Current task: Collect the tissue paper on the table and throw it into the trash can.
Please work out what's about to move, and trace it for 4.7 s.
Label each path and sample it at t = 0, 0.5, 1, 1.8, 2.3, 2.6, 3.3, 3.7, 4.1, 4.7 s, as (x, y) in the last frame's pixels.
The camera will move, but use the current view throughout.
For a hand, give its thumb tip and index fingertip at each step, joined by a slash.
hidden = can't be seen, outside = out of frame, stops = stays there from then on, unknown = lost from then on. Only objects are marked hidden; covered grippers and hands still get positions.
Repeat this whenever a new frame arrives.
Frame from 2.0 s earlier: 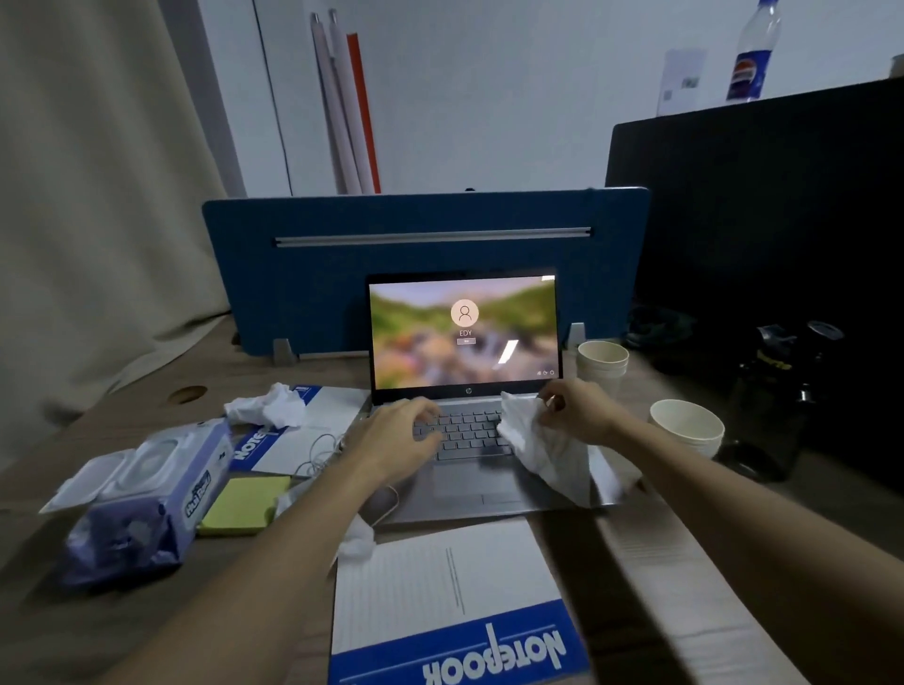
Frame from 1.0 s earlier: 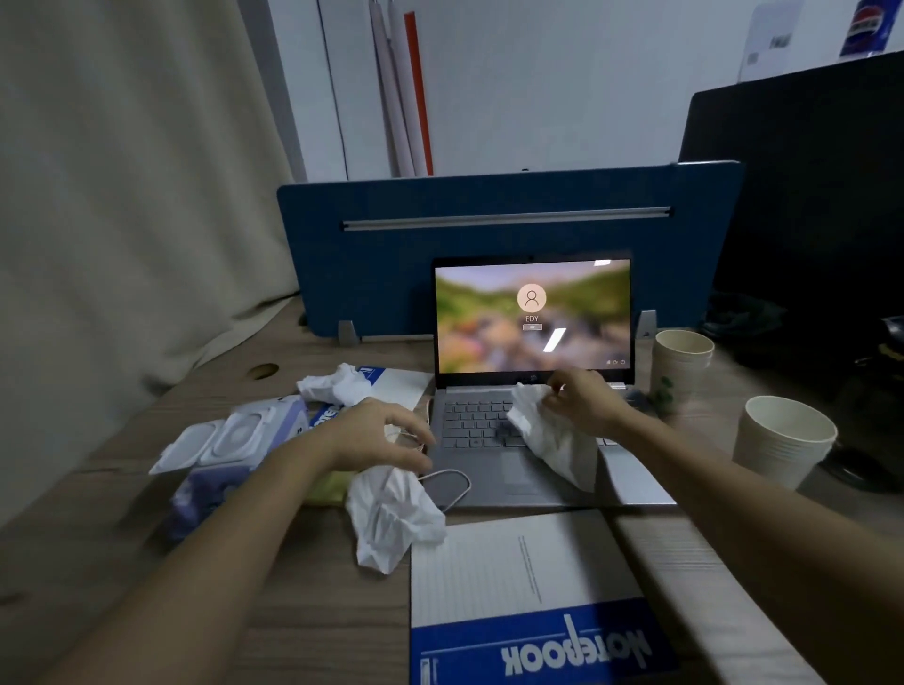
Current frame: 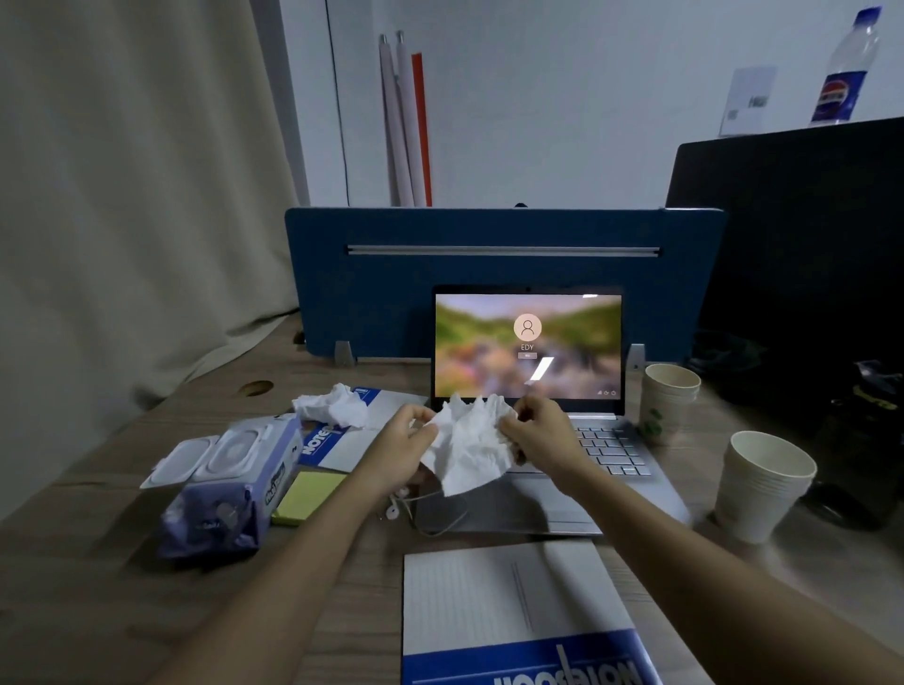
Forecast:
crumpled white tissue: (476, 442) (450, 429) (404, 422) (274, 382) (278, 379) (307, 376) (417, 440) (486, 478) (586, 565) outside
crumpled white tissue: (332, 407) (332, 407) (332, 407) (333, 402) (330, 407) (371, 425) (445, 449) hidden hidden hidden
left hand: (434, 422)/(438, 423) (455, 440)/(443, 415) (404, 433)/(395, 412) (280, 395)/(257, 370) (285, 390)/(264, 367) (307, 390)/(293, 364) (416, 419)/(415, 410) (468, 471)/(478, 439) (553, 534)/(555, 500) outside/(730, 651)
right hand: (504, 425)/(515, 431) (479, 435)/(479, 427) (441, 413)/(448, 427) (346, 412)/(340, 421) (351, 402)/(356, 413) (385, 380)/(385, 403) (460, 406)/(444, 417) (512, 450)/(514, 431) (599, 530)/(583, 510) outside

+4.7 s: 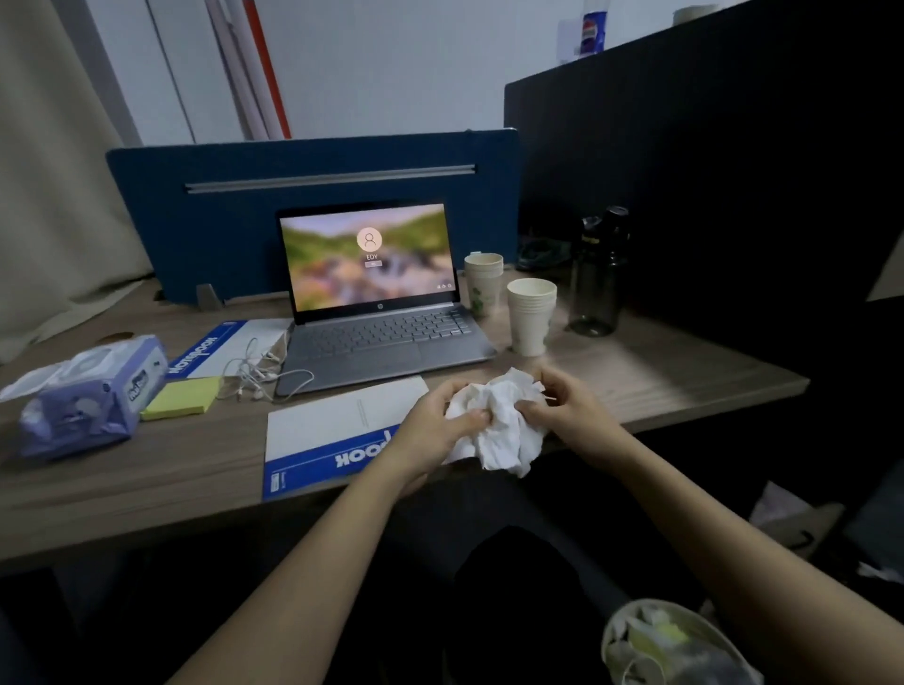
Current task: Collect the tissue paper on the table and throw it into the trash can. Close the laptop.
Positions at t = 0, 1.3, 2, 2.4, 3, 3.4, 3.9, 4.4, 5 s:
crumpled white tissue: (499, 421) (661, 617) (652, 629) (657, 634) (657, 634) (657, 634) hidden hidden hidden
left hand: (488, 416)/(486, 394) (662, 627)/(652, 617) (629, 618)/(635, 634) (615, 597)/(610, 588) (596, 548)/(601, 533) (547, 489)/(555, 473) (386, 362)/(392, 353) (336, 341)/(340, 328) (287, 328)/(285, 323)
right hand: (515, 406)/(521, 402) (685, 629)/(681, 614) (699, 646)/(697, 644) (699, 644)/(714, 626) (634, 568)/(633, 558) (567, 488)/(566, 489) (489, 374)/(484, 376) (411, 321)/(409, 320) (384, 270)/(382, 263)

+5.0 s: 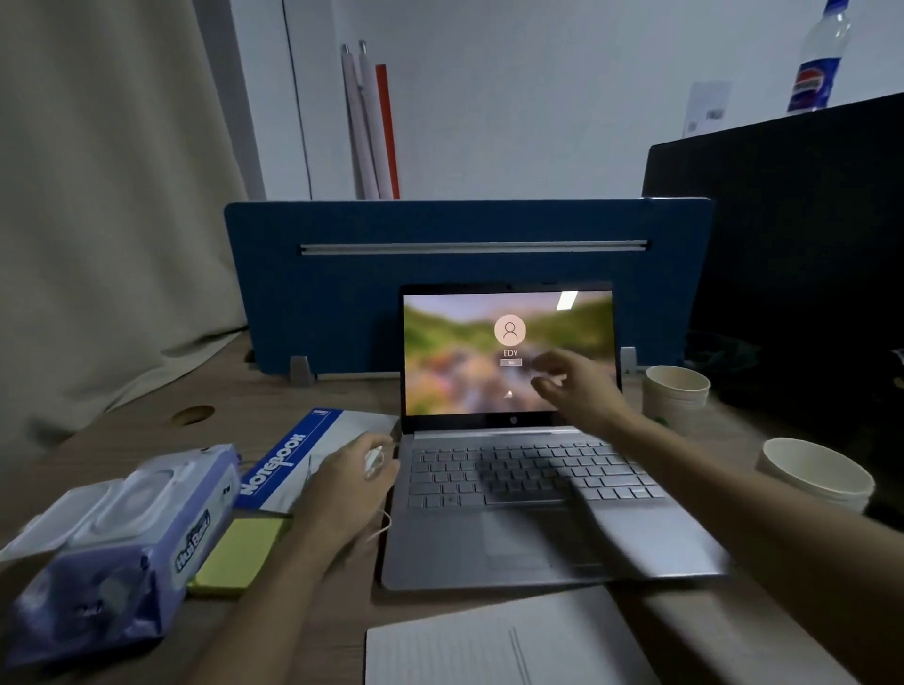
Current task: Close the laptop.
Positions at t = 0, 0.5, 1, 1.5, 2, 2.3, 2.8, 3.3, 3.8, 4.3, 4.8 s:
silver HP laptop: (516, 438) (516, 438) (525, 437) (524, 470) (533, 496) (527, 491) (532, 488) (535, 493) (521, 459) (502, 410) (504, 407)
left hand: (397, 454)/(394, 443) (396, 458)/(392, 439) (400, 465)/(388, 435) (363, 465)/(369, 415) (403, 523)/(426, 476) (416, 554)/(407, 466) (355, 531)/(384, 477) (426, 581)/(422, 501) (423, 514)/(429, 478) (409, 440)/(425, 424) (419, 445)/(424, 440)
right hand: (534, 382)/(529, 369) (508, 303)/(514, 274) (520, 313)/(529, 277) (569, 413)/(562, 370) (608, 534)/(582, 493) (618, 521)/(597, 490) (621, 528)/(594, 497) (614, 559)/(586, 520) (585, 514)/(563, 490) (549, 447)/(542, 454) (555, 439)/(544, 432)

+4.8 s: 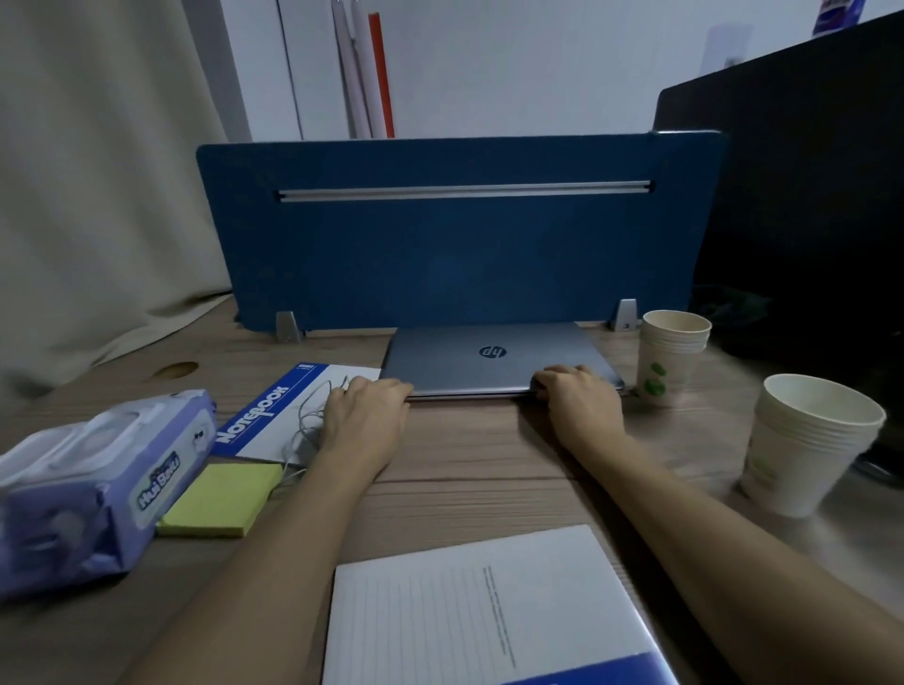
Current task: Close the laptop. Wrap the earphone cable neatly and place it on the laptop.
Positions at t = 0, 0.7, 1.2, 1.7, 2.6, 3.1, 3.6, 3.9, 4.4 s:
blue and white notebook: (487, 616) (487, 616) (490, 619) (488, 500) (477, 501) stops
white wired earphones: (305, 431) (305, 431) (305, 431) (305, 431) (357, 431) (416, 421) (406, 445) (415, 441) (443, 437)
left hand: (401, 393)/(408, 390) (417, 490)/(412, 476) (451, 609)/(414, 558) (459, 452)/(419, 447) (375, 406)/(367, 410) (422, 412)/(417, 409) (318, 362)/(342, 387) (294, 350)/(312, 375) (299, 351)/(313, 327)
right hand: (545, 387)/(534, 382) (549, 473)/(541, 475) (550, 540)/(545, 508) (543, 473)/(538, 457) (513, 399)/(510, 404) (486, 393)/(477, 383) (519, 388)/(506, 376) (557, 362)/(555, 364) (608, 339)/(603, 357)

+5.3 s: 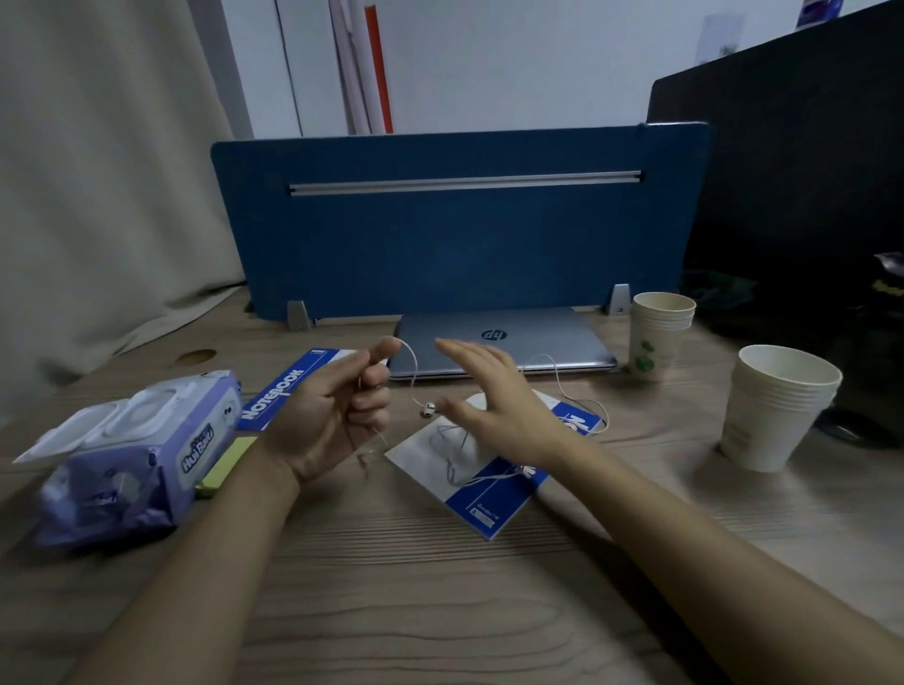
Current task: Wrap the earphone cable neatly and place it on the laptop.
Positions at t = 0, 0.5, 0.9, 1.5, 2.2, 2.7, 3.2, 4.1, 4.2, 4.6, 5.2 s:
white wired earphones: (449, 417) (437, 404) (424, 404) (422, 415) (460, 410) (457, 406) (453, 401) (448, 402) (448, 399) (445, 394) (382, 429)
left hand: (370, 354)/(400, 345) (348, 335)/(365, 311) (320, 335)/(335, 329) (277, 345)/(285, 369) (434, 393)/(427, 424) (412, 375)/(410, 410) (422, 380)/(407, 401) (447, 471)/(454, 443) (443, 474)/(456, 435) (395, 353)/(425, 393) (258, 345)/(279, 365)
right hand: (439, 397)/(439, 338) (447, 402)/(438, 418) (437, 411)/(440, 430) (446, 421)/(440, 437) (476, 370)/(477, 378) (481, 364)/(477, 374) (486, 362)/(487, 370) (508, 341)/(514, 351) (510, 341)/(516, 351) (498, 351)/(504, 365) (421, 460)/(418, 474)

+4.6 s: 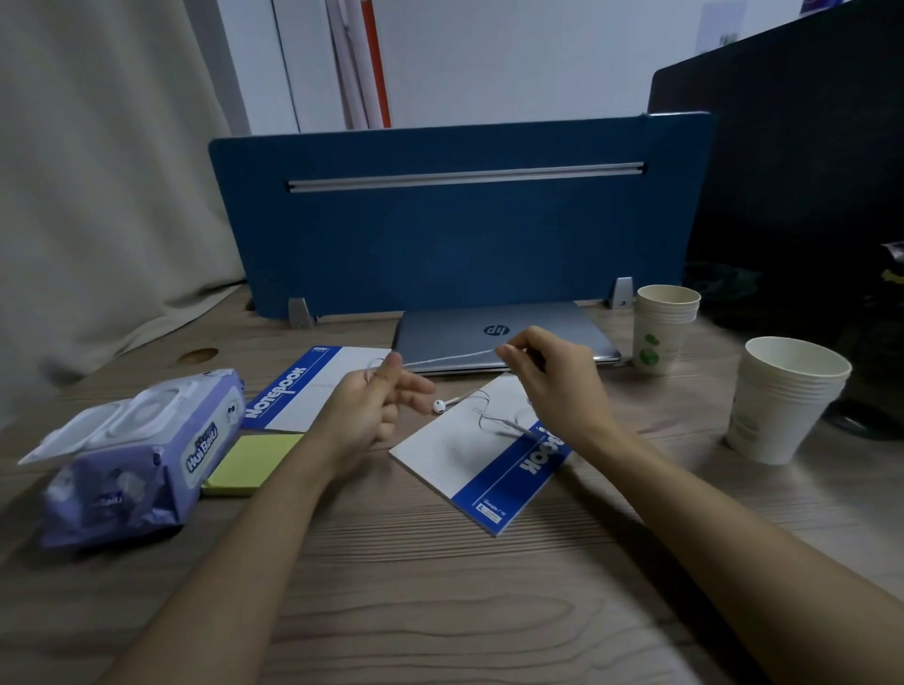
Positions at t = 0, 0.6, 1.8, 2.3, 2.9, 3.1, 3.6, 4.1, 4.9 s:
white wired earphones: (449, 390) (386, 426) (394, 377) (377, 413) (460, 405) (445, 401) (371, 376) (368, 416) (438, 407)
left hand: (398, 350)/(429, 389) (260, 343)/(282, 363) (356, 338)/(407, 347) (301, 330)/(318, 358) (458, 385)/(423, 436) (441, 376)/(405, 427) (321, 321)/(328, 366) (344, 344)/(339, 369) (467, 407)/(422, 444)
right hand: (502, 346)/(509, 360) (427, 457)/(424, 471) (456, 387)/(447, 388) (438, 447)/(428, 450) (462, 384)/(478, 390) (479, 359)/(494, 366) (477, 376)/(478, 384) (439, 435)/(436, 439) (471, 367)/(491, 363)

